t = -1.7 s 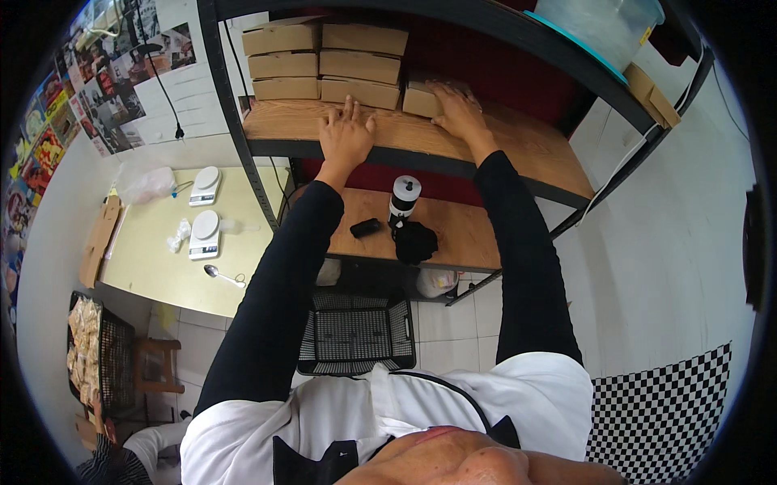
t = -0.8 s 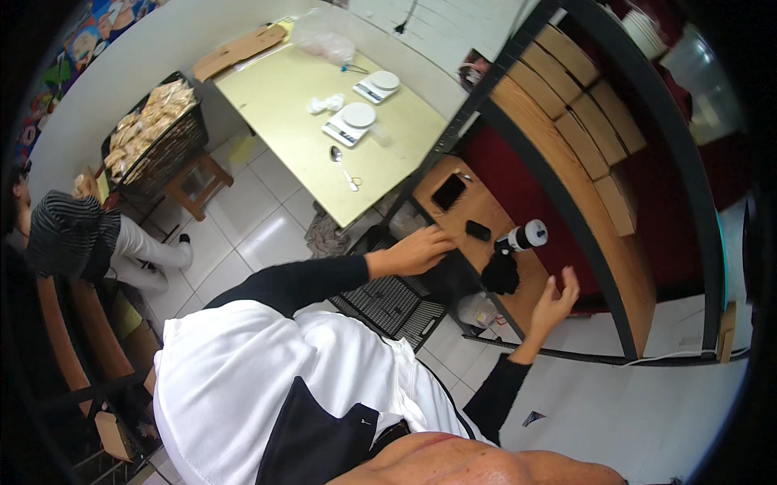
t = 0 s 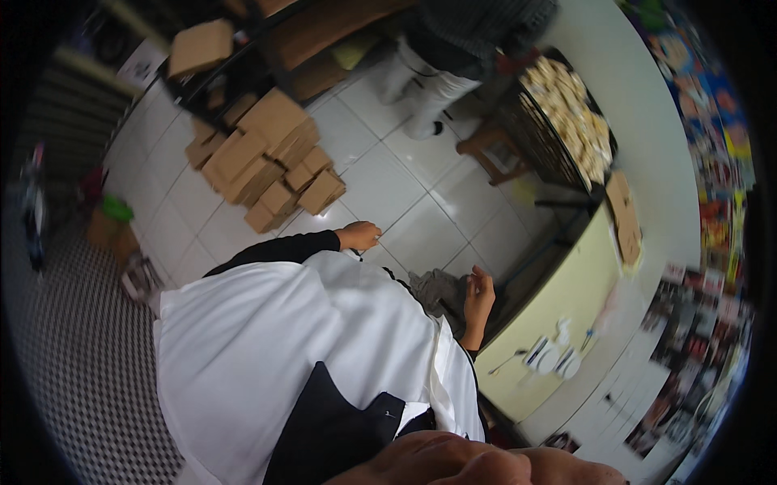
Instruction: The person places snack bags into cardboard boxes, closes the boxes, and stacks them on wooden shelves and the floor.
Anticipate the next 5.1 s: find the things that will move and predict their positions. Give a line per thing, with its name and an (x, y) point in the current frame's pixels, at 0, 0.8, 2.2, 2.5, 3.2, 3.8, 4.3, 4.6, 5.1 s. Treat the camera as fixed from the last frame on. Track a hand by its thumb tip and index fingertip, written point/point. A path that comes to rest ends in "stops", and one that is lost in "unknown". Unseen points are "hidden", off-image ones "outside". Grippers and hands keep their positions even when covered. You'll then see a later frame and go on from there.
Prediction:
stack of rectangular cardboard boxes: (321, 192) (321, 192) (322, 197) (326, 198) (333, 205) (343, 239) (360, 287) (348, 364) (314, 444)
left hand: (376, 244)/(380, 238) (284, 220)/(285, 216) (314, 213)/(309, 211) (307, 213)/(307, 212) (314, 212)/(319, 210) (316, 220)/(328, 226) (362, 234)/(364, 249) (380, 318)/(372, 326) (354, 414)/(344, 413)
right hand: (471, 281)/(476, 270) (356, 216)/(354, 204) (337, 194)/(342, 179) (345, 185)/(351, 179) (352, 185)/(348, 194) (380, 234)/(366, 234) (388, 318)/(381, 298) (349, 381)/(352, 360) (307, 440)/(314, 432)

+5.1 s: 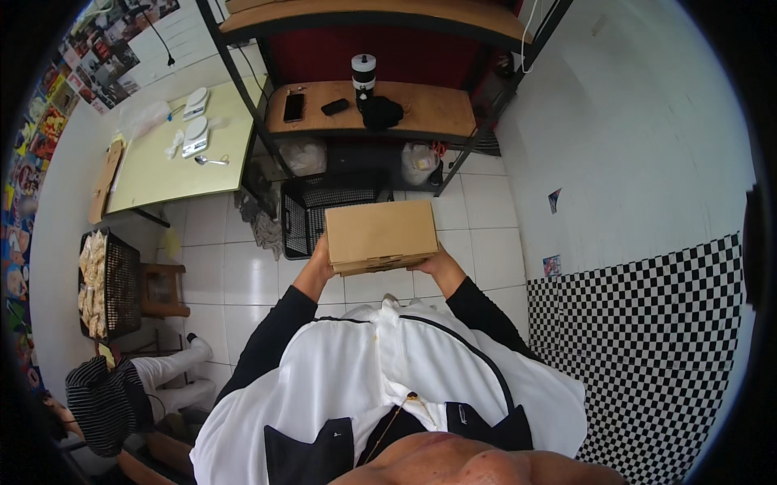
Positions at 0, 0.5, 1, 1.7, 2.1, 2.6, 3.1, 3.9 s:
stack of rectangular cardboard boxes: (381, 235) (397, 177) (427, 130) (433, 104) stops
left hand: (333, 226)/(350, 229) (355, 174)/(370, 177) (388, 129)/(399, 136) (398, 117)/(408, 116) (396, 120)/(404, 124) (406, 124)/(401, 132) (348, 128)/(344, 128) (329, 122)/(330, 112)
right hand: (412, 228)/(398, 229) (431, 177)/(415, 182) (454, 140)/(439, 148) (455, 115)/(450, 121) (459, 115)/(454, 124) (460, 104)/(450, 109) (461, 141)/(458, 147) (369, 99)/(384, 84)

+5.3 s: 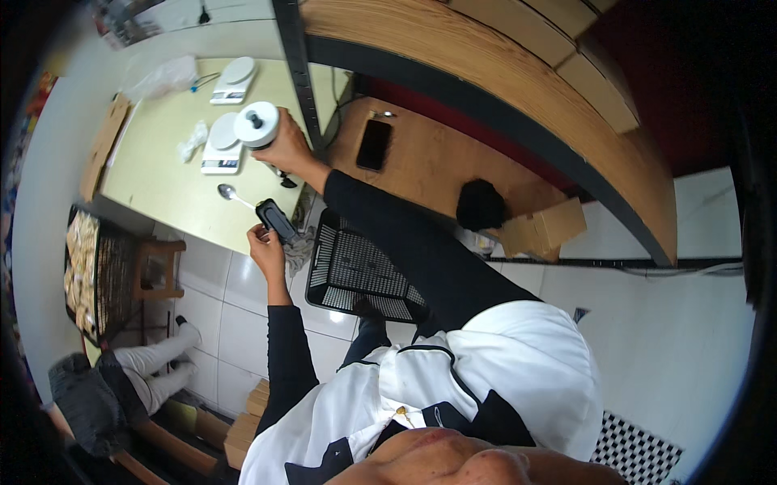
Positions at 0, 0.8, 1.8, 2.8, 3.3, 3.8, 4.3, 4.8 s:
black and white tumbler: (261, 129) (279, 102) (279, 102) (279, 102) (279, 102) (279, 102) (279, 102) hidden
small black case: (277, 222) (282, 171) stops
black cloth cap: (481, 205) (481, 205) (385, 231) (320, 110) stops
black smartphone: (374, 144) (374, 144) (374, 144) (375, 135) (370, 136) (367, 135) (359, 137) (359, 137)
left hand: (272, 229)/(263, 225) (271, 179)/(264, 175) (389, 247)/(378, 239) (343, 325)/(340, 319) (341, 329)/(339, 326) (342, 330)/(340, 326) (458, 225)/(450, 223) (504, 207)/(493, 211)
right hand: (255, 151)/(274, 109) (417, 204)/(443, 185) (394, 250)/(404, 216) (356, 143)/(389, 130) (353, 151)/(386, 136) (357, 165)/(382, 152) (510, 260)/(506, 258) (536, 245)/(521, 240)

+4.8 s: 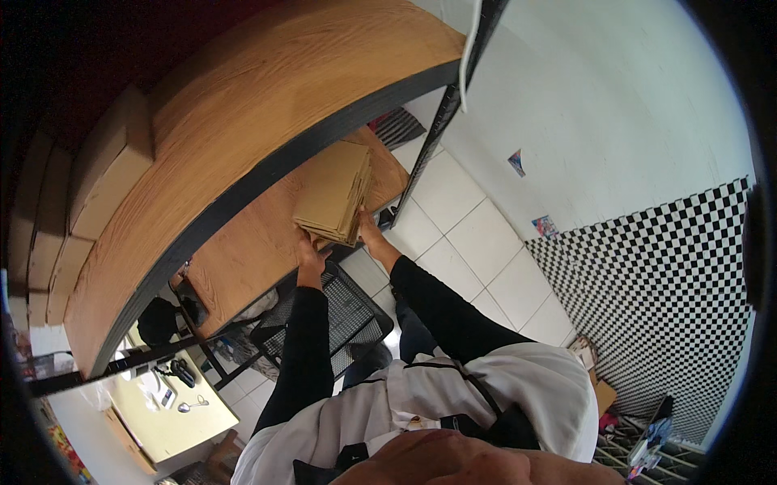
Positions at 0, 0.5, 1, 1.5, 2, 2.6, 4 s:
stack of rectangular cardboard boxes: (333, 190) (337, 177) (349, 162) (354, 150) (372, 143) (378, 149) (370, 187)
left hand: (295, 225)/(305, 225) (303, 220)/(314, 220) (318, 198)/(330, 203) (337, 188)/(347, 187) (332, 176)/(340, 170) (333, 171)/(345, 173) (474, 436)/(475, 432)
right hand: (360, 205)/(358, 206) (357, 204)/(357, 203) (376, 199)/(367, 211) (384, 181)/(380, 180) (395, 154)/(388, 151) (399, 163)/(398, 156) (397, 365)/(390, 358)

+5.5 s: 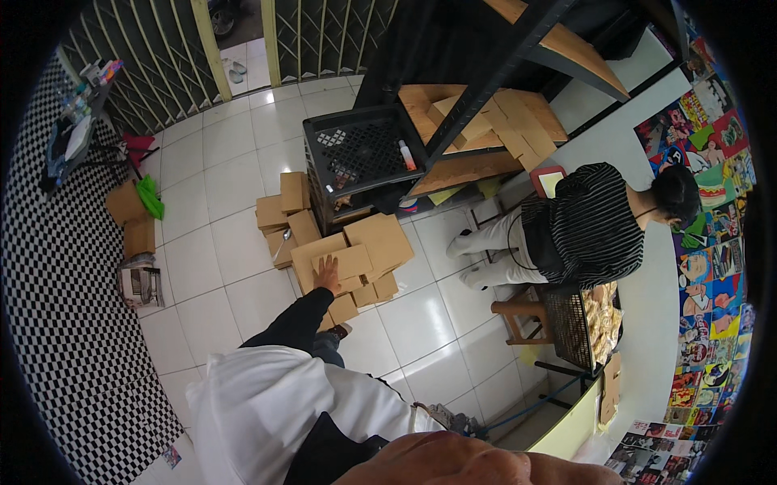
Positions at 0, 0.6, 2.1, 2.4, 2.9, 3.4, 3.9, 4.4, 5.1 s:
flat rectangular cardboard box: (344, 264) (345, 262) outside outside outside outside outside stops
left hand: (338, 286)/(336, 259) (333, 281)/(337, 254) outside outside outside outside outside outside (290, 408)/(294, 399)
right hand: (408, 405)/(412, 402) (399, 406)/(402, 405) outside outside outside outside outside outside outside

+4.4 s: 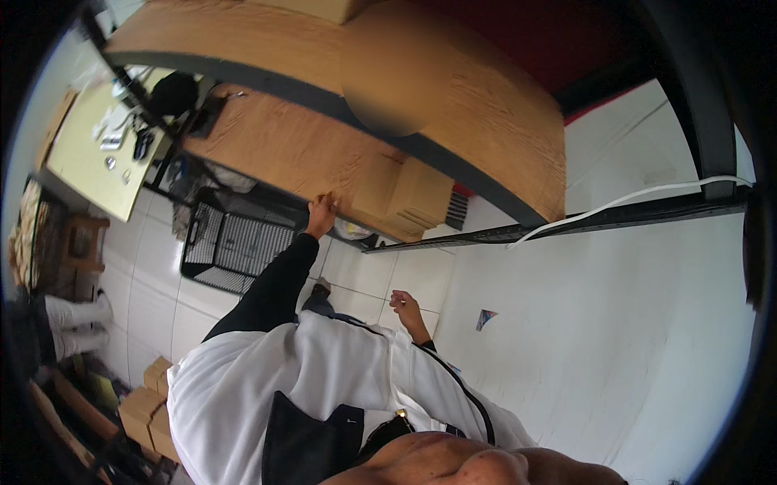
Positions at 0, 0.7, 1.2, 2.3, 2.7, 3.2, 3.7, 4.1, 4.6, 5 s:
left hand: (334, 204)/(329, 192) (238, 405)/(235, 402) (259, 430)/(260, 427) (230, 419)/(236, 414) (226, 416)/(229, 405) (227, 415)/(226, 404) (223, 418)/(223, 408) (215, 413)/(216, 403) (211, 406)/(213, 396) (217, 413)/(218, 405)
right hand: (394, 299)/(392, 291) (327, 324)/(327, 317) (287, 342)/(286, 333) (180, 368)/(180, 362) (173, 381)/(179, 371) (182, 385)/(187, 372) (209, 377)/(219, 375) (202, 382)/(213, 385) (205, 381)/(213, 385) (211, 385)/(218, 386)

